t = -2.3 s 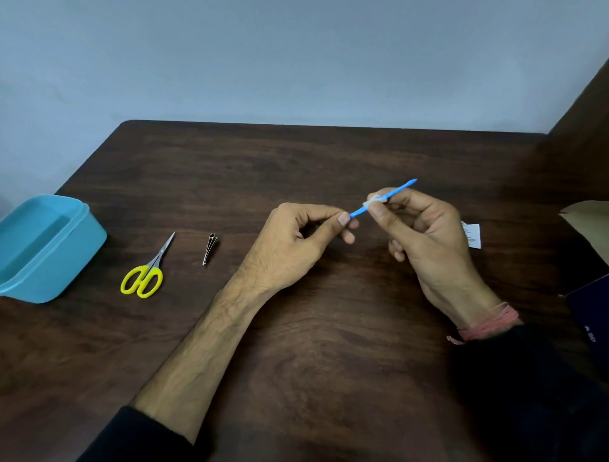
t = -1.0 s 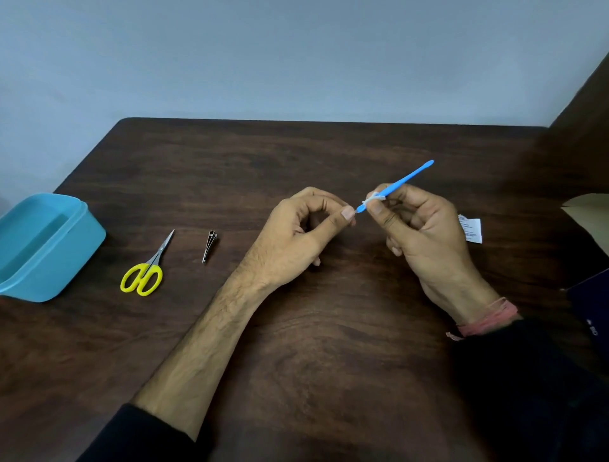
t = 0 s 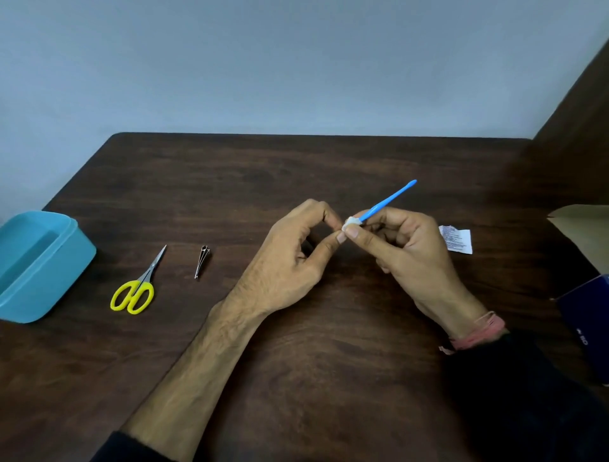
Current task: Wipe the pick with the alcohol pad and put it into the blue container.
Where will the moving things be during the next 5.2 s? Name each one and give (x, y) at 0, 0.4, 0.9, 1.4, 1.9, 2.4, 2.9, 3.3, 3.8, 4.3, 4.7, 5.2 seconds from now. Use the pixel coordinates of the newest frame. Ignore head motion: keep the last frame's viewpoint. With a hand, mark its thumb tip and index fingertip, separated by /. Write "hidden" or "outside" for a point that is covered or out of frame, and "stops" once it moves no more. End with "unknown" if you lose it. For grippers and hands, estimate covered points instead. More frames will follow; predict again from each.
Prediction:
white alcohol pad: (351, 223) (350, 225) (361, 213) (350, 227) (357, 223) (369, 214) (366, 214) (373, 209) (390, 195) (403, 190) stops
left hand: (337, 235)/(337, 236) (338, 236)/(337, 238) (340, 239)/(336, 243) (339, 243)/(335, 248) (342, 241)/(339, 247) (352, 237)/(358, 247) (356, 224)/(358, 245) (355, 226)/(354, 248) (351, 227)/(342, 248) (355, 233)/(348, 252) stops
right hand: (355, 230)/(352, 224) (352, 233)/(350, 226) (364, 219)/(360, 218) (351, 237)/(349, 234) (357, 227)/(354, 227) (370, 226)/(361, 228) (367, 225)/(355, 223) (373, 219)/(363, 215) (387, 205)/(379, 201) (398, 201)/(389, 196) (397, 202)/(388, 198) (402, 200)/(393, 196)

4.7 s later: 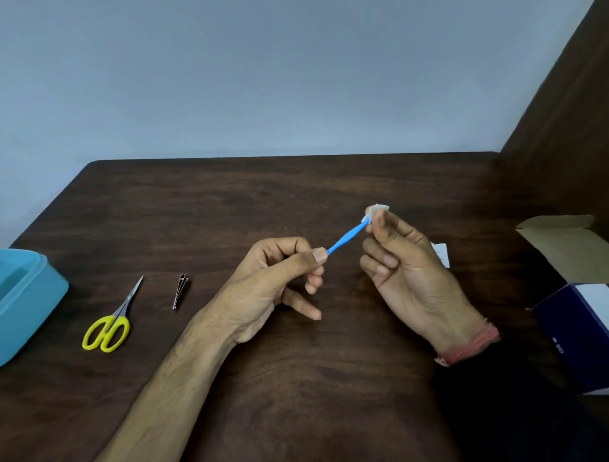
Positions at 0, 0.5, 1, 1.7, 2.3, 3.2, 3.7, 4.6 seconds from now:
blue plastic pick: (348, 236) (352, 237) (349, 235) (351, 227) (325, 252) (280, 219) (289, 222) (297, 222)
white alcohol pad: (376, 211) (377, 211) (362, 220) (341, 233) (317, 268) (319, 254) (321, 249) (327, 246)
left hand: (327, 254)/(319, 275) (330, 257)/(322, 278) (331, 249)/(311, 271) (331, 251)/(321, 274) (317, 232)/(337, 240) (277, 214)/(282, 206) (282, 216)/(288, 205) (292, 219)/(293, 207)
right hand: (371, 223)/(362, 218) (375, 220)/(367, 216) (362, 230)/(352, 226) (343, 248)/(335, 244) (321, 275)/(312, 278) (326, 263)/(315, 259) (333, 260)/(318, 253) (330, 248)/(330, 252)

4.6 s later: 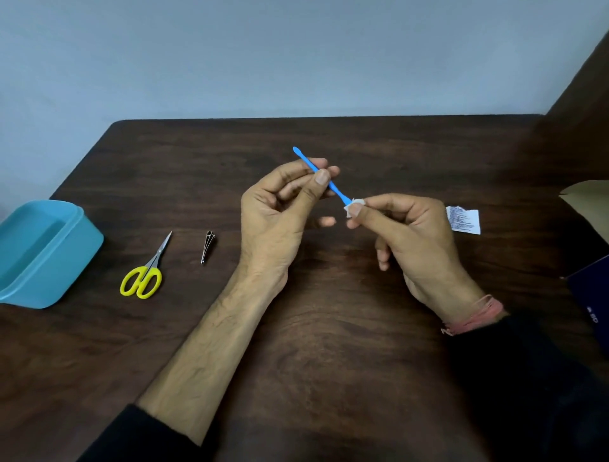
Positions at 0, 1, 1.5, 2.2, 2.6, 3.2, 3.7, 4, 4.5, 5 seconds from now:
blue plastic pick: (324, 180) (320, 179) (325, 183) (327, 190) (323, 187) (326, 191) (324, 192) (323, 192) (305, 180) (309, 176)
white alcohol pad: (354, 207) (351, 208) (352, 216) (350, 227) (347, 225) (347, 229) (348, 229) (347, 229) (351, 209) (348, 210)
left hand: (320, 177)/(321, 164) (316, 177)/(319, 166) (318, 183)/(323, 172) (320, 188)/(324, 177) (318, 187)/(321, 178) (321, 190)/(323, 181) (319, 188)/(321, 181) (314, 187)/(318, 181) (294, 177)/(301, 166) (298, 175)/(306, 161)
right hand: (357, 209)/(356, 213) (356, 214)/(350, 213) (354, 215)/(352, 221) (355, 221)/(351, 229) (350, 219)/(351, 229) (347, 223)/(349, 231) (349, 226)/(349, 232) (347, 225)/(348, 231) (358, 213)/(351, 211) (358, 212)/(349, 206)

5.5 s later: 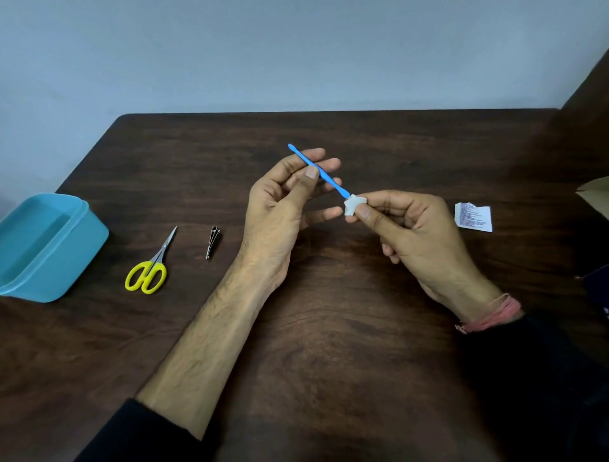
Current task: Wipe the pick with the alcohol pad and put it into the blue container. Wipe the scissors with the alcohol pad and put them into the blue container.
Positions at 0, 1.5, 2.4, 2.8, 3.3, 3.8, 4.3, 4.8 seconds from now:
blue plastic pick: (323, 173) (329, 182) (347, 208) (293, 258) outside (40, 249) (35, 251) (29, 254)
white alcohol pad: (353, 204) (366, 197) (383, 186) (335, 175) (142, 235) (131, 261) (175, 239) (237, 250)
yellow-handled scissors: (154, 262) (154, 262) (154, 262) (154, 262) (154, 262) (154, 262) (154, 262) (164, 254)
left hand: (312, 173)/(320, 158) (323, 174)/(326, 169) (332, 216)/(327, 213) (271, 274)/(271, 261) outside (19, 260)/outside (58, 254)/(48, 256) (163, 262)/(142, 260)
right hand: (365, 209)/(355, 204) (372, 199)/(368, 197) (386, 187)/(379, 191) (341, 177)/(334, 182) (146, 235)/(149, 244) (136, 259)/(137, 268) (174, 247)/(180, 244) (232, 265)/(235, 238)

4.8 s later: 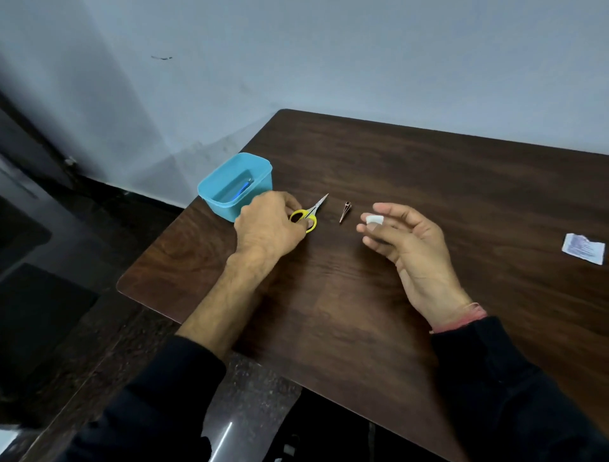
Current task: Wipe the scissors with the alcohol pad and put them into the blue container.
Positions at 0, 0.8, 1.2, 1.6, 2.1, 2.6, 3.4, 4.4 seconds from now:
white alcohol pad: (375, 219) (484, 202) (475, 201) (475, 204) (482, 198) (491, 191) (486, 199) (484, 198)
yellow-handled scissors: (310, 212) (463, 182) (461, 185) (457, 183) (451, 184) (458, 199) (466, 206) (469, 211)
left hand: (312, 217)/(298, 212) (465, 192)/(462, 190) (466, 193)/(463, 196) (466, 193)/(459, 195) (464, 186)/(466, 194) (471, 201)/(467, 210) (472, 200)/(465, 215) (475, 205)/(475, 216)
right hand: (370, 228)/(374, 211) (490, 204)/(485, 198) (483, 203)/(478, 197) (482, 205)/(481, 199) (493, 200)/(493, 196) (497, 200)/(497, 187) (497, 203)/(493, 199) (489, 200)/(498, 202)

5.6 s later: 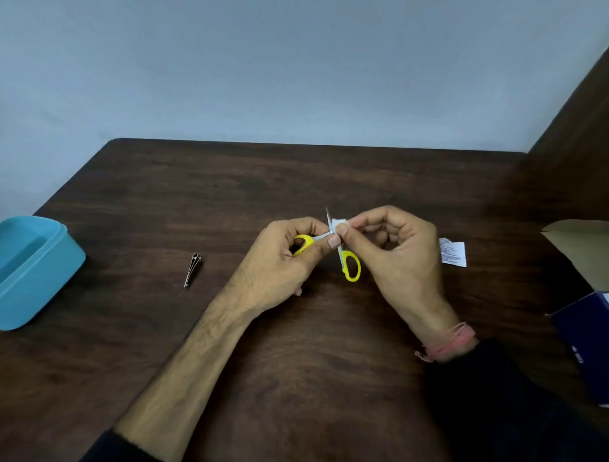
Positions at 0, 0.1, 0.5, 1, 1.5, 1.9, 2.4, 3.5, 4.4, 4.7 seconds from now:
white alcohol pad: (339, 225) (359, 212) (342, 221) (347, 216) (346, 221) (345, 215) (365, 210) (350, 222) (349, 225) (355, 219)
left hand: (334, 235)/(334, 248) (334, 234)/(337, 247) (334, 231)/(338, 243) (335, 231)/(337, 242) (338, 235)/(343, 240) (336, 230)/(347, 228) (342, 233)/(352, 242) (342, 233)/(350, 241) stops
right hand: (346, 226)/(355, 227) (362, 215)/(369, 214) (353, 225)/(351, 210) (356, 228)/(358, 197) (350, 231)/(349, 213) (351, 226)/(354, 230) (362, 220)/(359, 219) (350, 232)/(348, 229) (351, 235)/(347, 233) (356, 229)/(352, 228)

